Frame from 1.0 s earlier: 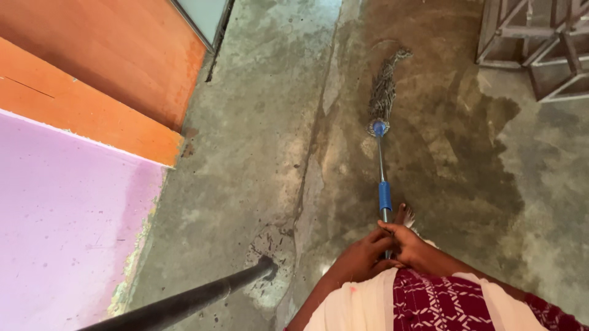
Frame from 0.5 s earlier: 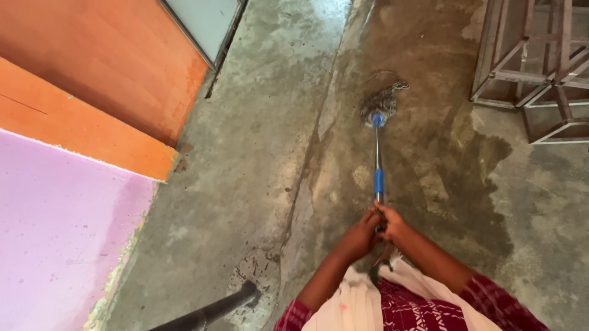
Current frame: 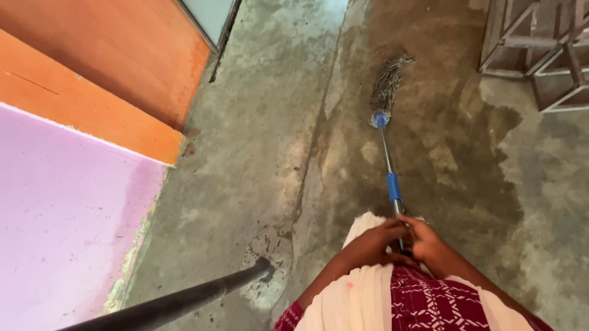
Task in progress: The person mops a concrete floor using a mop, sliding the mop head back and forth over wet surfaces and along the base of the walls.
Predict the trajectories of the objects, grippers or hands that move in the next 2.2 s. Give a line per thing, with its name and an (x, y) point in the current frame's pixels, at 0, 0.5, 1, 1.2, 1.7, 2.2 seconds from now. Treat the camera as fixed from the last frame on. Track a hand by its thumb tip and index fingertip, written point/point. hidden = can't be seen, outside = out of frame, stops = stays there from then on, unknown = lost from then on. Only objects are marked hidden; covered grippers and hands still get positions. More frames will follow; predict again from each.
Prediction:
string mop with steel and blue handle: (387, 157) (395, 150) (392, 105) (395, 107) (383, 156) (387, 131)
left hand: (407, 260)/(407, 242) (410, 245)/(411, 229) (403, 174)/(402, 162) (404, 175)/(405, 165) (404, 256)/(405, 241) (406, 224)/(405, 213)
right hand: (398, 213)/(392, 220) (399, 209)/(387, 218) (391, 155)/(385, 163) (394, 156)/(387, 164) (394, 222)/(385, 229) (394, 209)/(388, 204)

